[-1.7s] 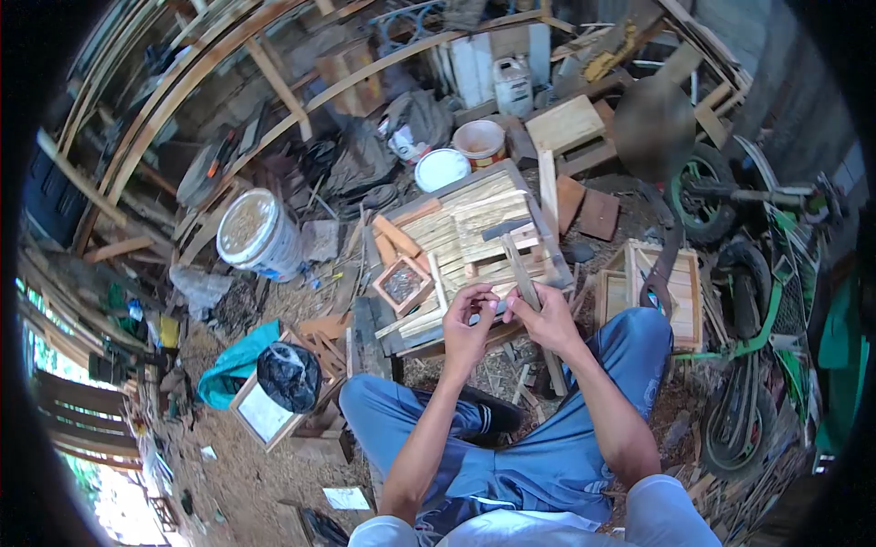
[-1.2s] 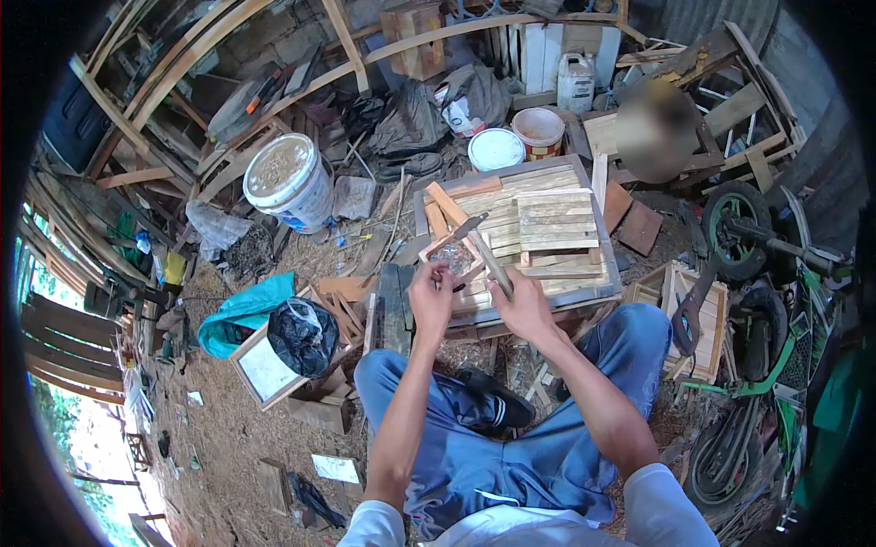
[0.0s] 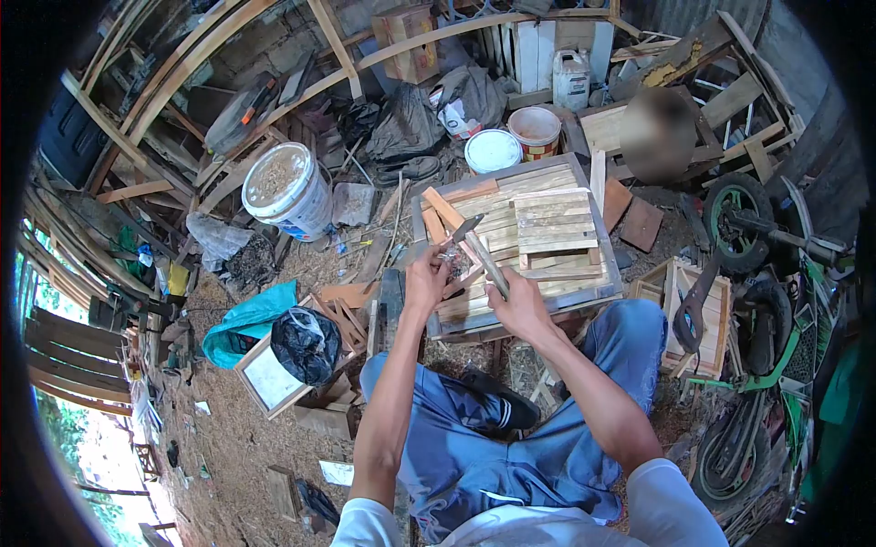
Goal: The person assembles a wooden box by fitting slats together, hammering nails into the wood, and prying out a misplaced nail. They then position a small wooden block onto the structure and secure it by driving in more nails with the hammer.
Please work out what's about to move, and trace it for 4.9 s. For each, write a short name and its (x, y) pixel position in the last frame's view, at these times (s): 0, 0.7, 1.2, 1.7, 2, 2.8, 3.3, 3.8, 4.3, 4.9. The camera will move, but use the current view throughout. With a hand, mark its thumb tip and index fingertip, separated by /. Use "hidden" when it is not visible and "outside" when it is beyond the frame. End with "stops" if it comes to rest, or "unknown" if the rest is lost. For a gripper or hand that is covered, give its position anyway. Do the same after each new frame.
hammer with wooden handle: (489, 264) (461, 325) (451, 338) (444, 344) (444, 342) (446, 337) (462, 322) (452, 341) stops
left hand: (445, 266)/(447, 255) (424, 321)/(422, 318) (429, 333)/(424, 328) (428, 334)/(422, 329) (428, 333)/(424, 331) (426, 336)/(420, 331) (439, 331)/(433, 323) (432, 332)/(427, 327) stops
right hand: (491, 288)/(496, 281) (467, 338)/(470, 324) (457, 352)/(464, 341) (454, 359)/(464, 350) (456, 360)/(466, 353) (452, 353)/(462, 347) (466, 340)/(476, 335) (462, 357)/(468, 347) stops

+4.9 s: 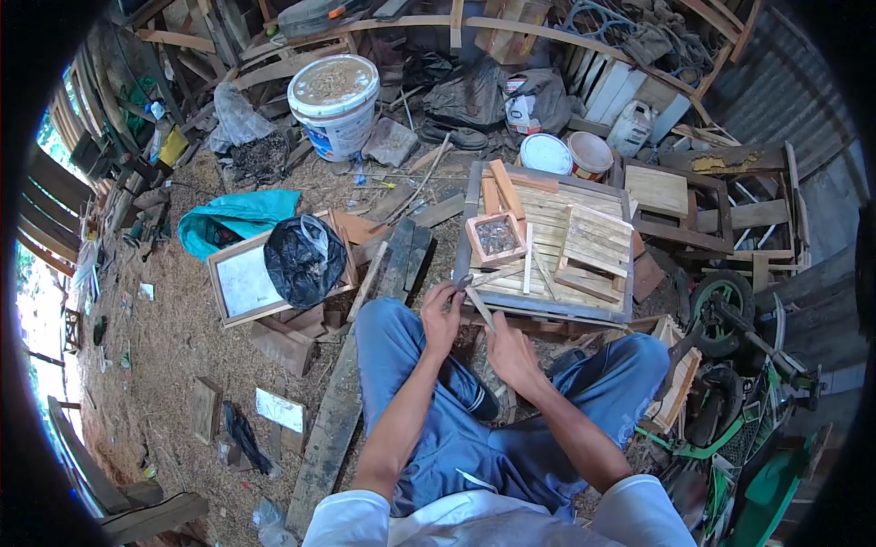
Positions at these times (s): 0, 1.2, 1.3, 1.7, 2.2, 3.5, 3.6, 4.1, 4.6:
hammer with wooden handle: (483, 310) (623, 310) (638, 313) (652, 323) (665, 327) (651, 326) stops
small slatted wooden box panel: (595, 250) (595, 250) (595, 250) (595, 250) (621, 263) (621, 274) stops
small metal nail: (458, 290) (602, 309) hidden hidden hidden hidden hidden hidden (641, 295)
left hand: (461, 296)/(456, 289) (600, 303)/(597, 302) (615, 300)/(611, 293) (601, 296)/(608, 291) (621, 306)/(628, 304) (625, 260)/(623, 256) (606, 256)/(604, 253) (593, 262)/(591, 260) (641, 294)/(640, 288)
right hand: (490, 331)/(499, 325) (614, 309)/(607, 314) (630, 305)/(628, 309) (646, 317)/(643, 322) (659, 323)/(656, 327) (633, 318)/(645, 319) stops

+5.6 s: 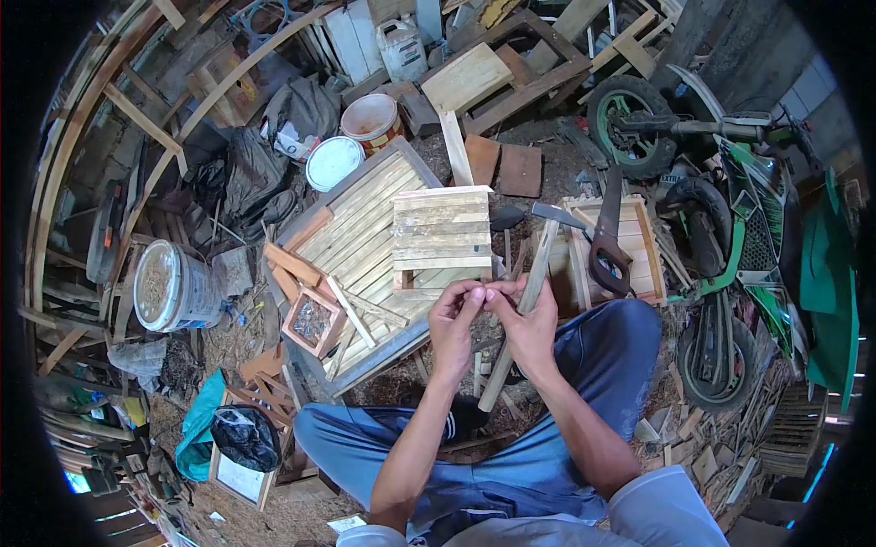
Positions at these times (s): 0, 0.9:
hammer with wooden handle: (534, 280) (524, 262)
small metal nail: (485, 289) (477, 256)
left hand: (480, 292)/(480, 288) (474, 259)/(472, 252)
right hand: (491, 291)/(510, 284) (490, 270)/(509, 263)

